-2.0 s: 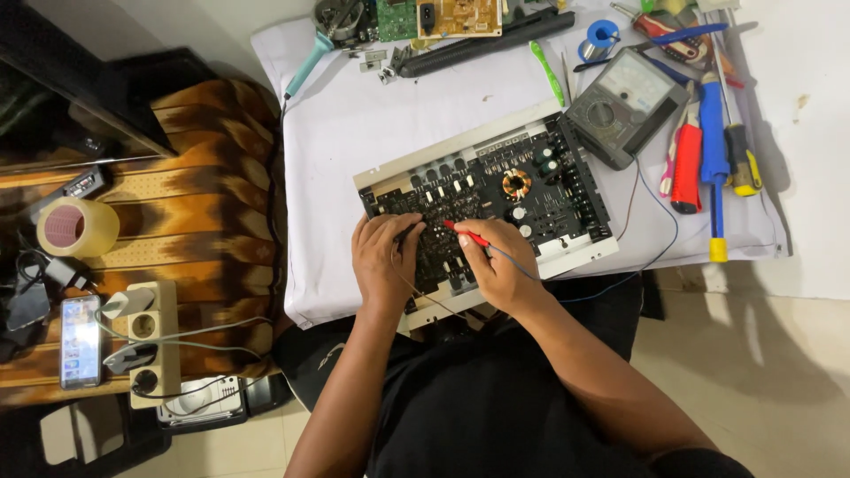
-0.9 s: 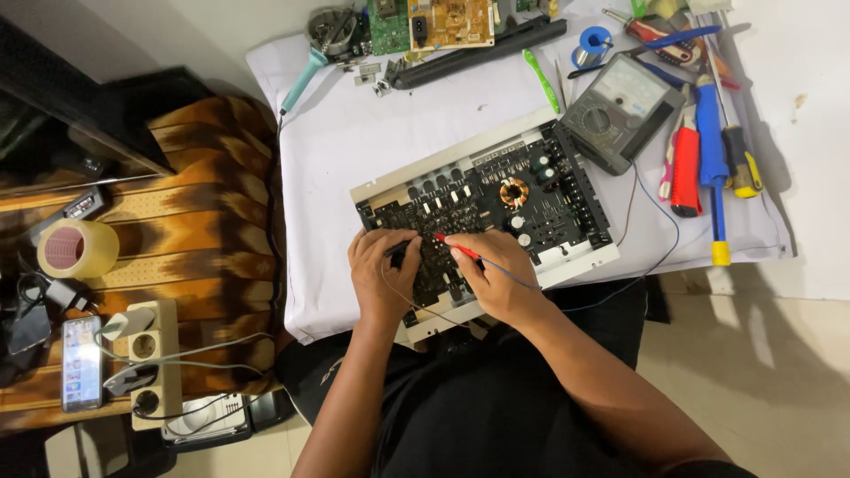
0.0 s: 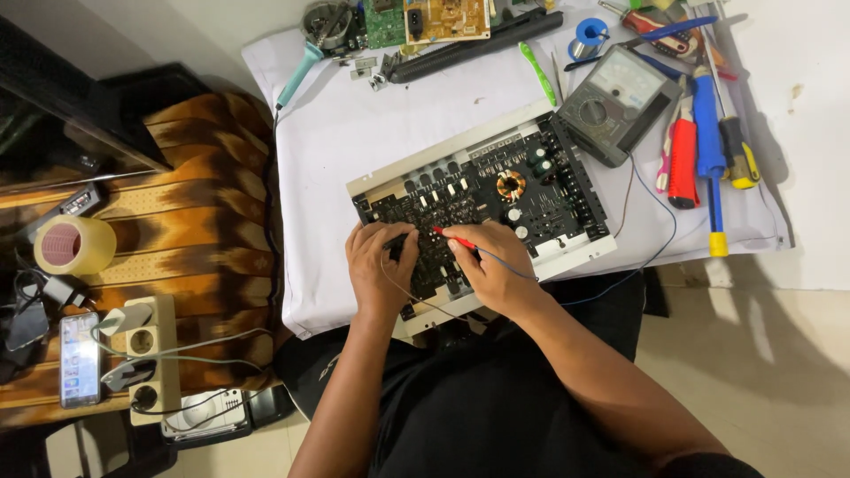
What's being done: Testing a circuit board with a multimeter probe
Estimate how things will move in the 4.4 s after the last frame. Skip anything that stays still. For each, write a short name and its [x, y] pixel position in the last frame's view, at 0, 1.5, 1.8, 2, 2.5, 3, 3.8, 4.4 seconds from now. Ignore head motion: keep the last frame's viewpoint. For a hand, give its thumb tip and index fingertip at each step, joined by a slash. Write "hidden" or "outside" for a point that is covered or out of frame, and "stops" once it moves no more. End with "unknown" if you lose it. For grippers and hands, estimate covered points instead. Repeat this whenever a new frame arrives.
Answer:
red multimeter probe: [458, 239] [455, 242] [496, 235] [505, 233] [484, 247] [482, 247] [475, 248] [473, 248]
black multimeter probe: [396, 242] [399, 243] [397, 243] [398, 244] [418, 257] [418, 245] stops
left hand: [414, 230]/[411, 228] [418, 234]/[416, 231] [416, 231]/[413, 228] [417, 233]/[414, 230] [435, 248]/[432, 240] [437, 235]/[431, 231] stops
right hand: [452, 243]/[443, 233] [452, 243]/[442, 233] [486, 235]/[485, 231] [489, 231]/[492, 227] [477, 247]/[472, 242] [477, 248]/[471, 242] stops

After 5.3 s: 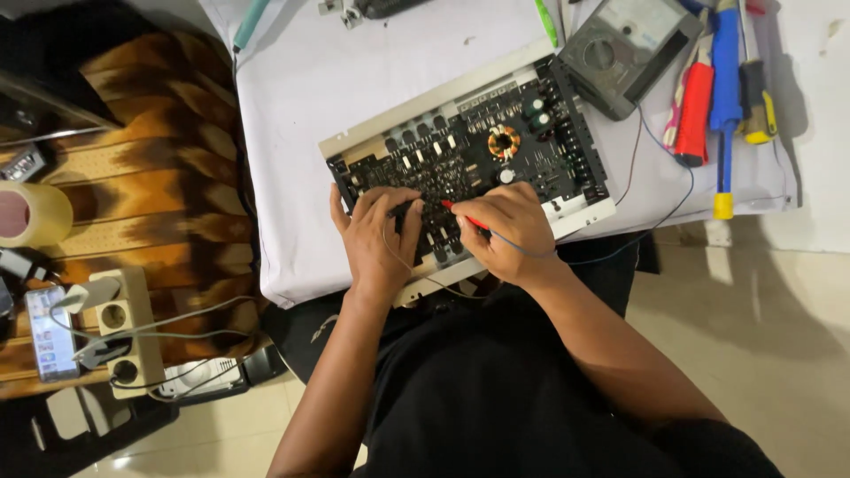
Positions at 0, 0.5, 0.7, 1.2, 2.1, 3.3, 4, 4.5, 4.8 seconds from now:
red multimeter probe: [466, 216] [464, 215] [464, 212] [465, 213] [466, 210] [488, 212] [641, 153] [627, 165] [647, 179]
black multimeter probe: [400, 210] [401, 209] [402, 207] [402, 208] [404, 210] [404, 210] [361, 241] [331, 239] [370, 244]
left hand: [419, 201]/[413, 197] [420, 200]/[415, 196] [421, 199]/[416, 194] [420, 200]/[417, 196] [422, 201]/[421, 197] [420, 205]/[420, 193] [371, 240]/[370, 226] [343, 231]/[345, 220] [397, 233]/[387, 224]
right hand: [461, 216]/[454, 210] [461, 214]/[455, 208] [460, 213]/[454, 207] [462, 213]/[454, 207] [460, 211]/[452, 203] [474, 213]/[471, 203] [622, 158]/[629, 129] [606, 166]/[610, 147] [630, 176]/[629, 162]

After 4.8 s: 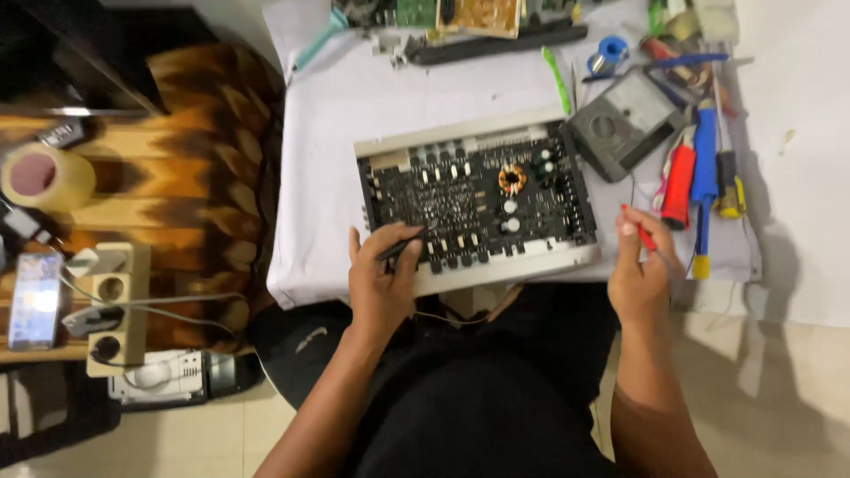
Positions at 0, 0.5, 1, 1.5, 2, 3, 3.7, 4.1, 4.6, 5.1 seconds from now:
red multimeter probe: [640, 231] [531, 251] [537, 250] [503, 257] [500, 256] [501, 260] [570, 243] [579, 242] [562, 249] [561, 250]
black multimeter probe: [394, 248] [425, 260] [436, 266] [437, 265] [441, 264] [445, 269] stops
left hand: [420, 243]/[413, 232] [448, 255]/[444, 251] [456, 261]/[456, 252] [456, 259]/[455, 252] [456, 257]/[455, 252] [461, 263]/[461, 258] stops
right hand: [626, 226]/[626, 214] [518, 246]/[515, 243] [526, 248]/[523, 246] [492, 254]/[491, 251] [488, 254]/[486, 250] [496, 262]/[490, 253] [560, 241]/[552, 230] [567, 237]/[565, 233] [549, 245]/[549, 241] [547, 246]/[550, 244]

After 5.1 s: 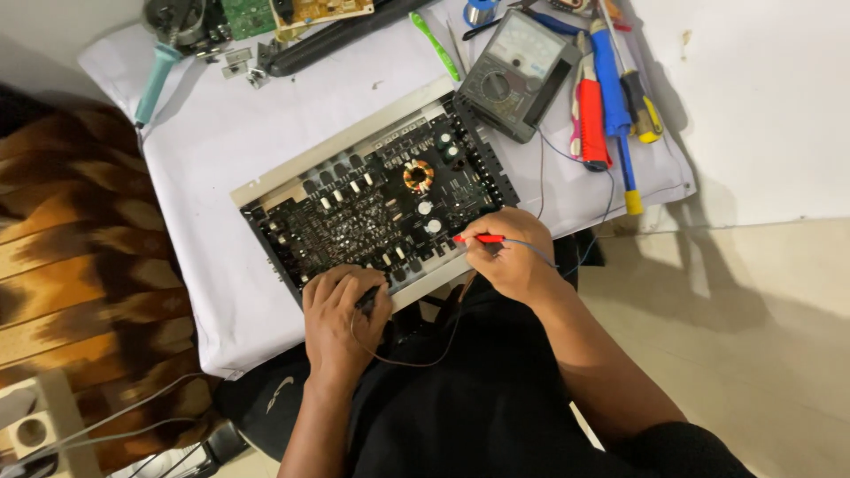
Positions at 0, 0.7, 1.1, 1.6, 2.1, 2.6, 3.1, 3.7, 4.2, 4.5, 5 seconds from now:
red multimeter probe: [481, 239] [477, 241] [467, 244] [467, 245] [463, 245] [447, 247] [442, 253] [427, 232] stops
black multimeter probe: [368, 296] [367, 296] [366, 298] [366, 297] [366, 295] [366, 298] [367, 298] [362, 300] [272, 240] [280, 241] [279, 241]
left hand: [388, 286]/[382, 282] [385, 280]/[378, 280] [385, 284]/[381, 283] [384, 282]/[380, 279] [384, 281]/[379, 280] [385, 282]/[380, 281] [386, 284]/[382, 281] [378, 286]/[376, 281] [288, 225]/[276, 224] [289, 227]/[286, 228] [291, 230]/[287, 229]
right hand: [466, 238]/[467, 236] [463, 243]/[462, 243] [455, 243]/[455, 246] [452, 243]/[455, 246] [448, 242]/[448, 245] [435, 245]/[432, 243] [427, 251]/[423, 249] [414, 231]/[408, 229] [422, 227]/[413, 225] stops

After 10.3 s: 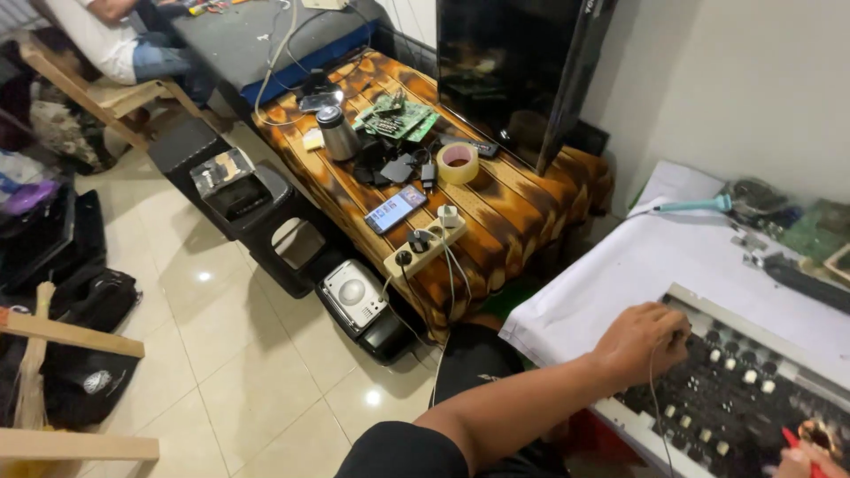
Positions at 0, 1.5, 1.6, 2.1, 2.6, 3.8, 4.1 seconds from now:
red multimeter probe: hidden hidden [806, 463] [829, 458] outside outside [826, 470]
black multimeter probe: [675, 337] [680, 335] [680, 333] [688, 325] [685, 325] [727, 377] [775, 463]
left hand: [678, 342]/[682, 336] [692, 338]/[697, 334] [691, 337]/[696, 332] [691, 332]/[699, 328] [693, 333]/[701, 327] [734, 384]/[739, 377] [793, 474]/[801, 466]

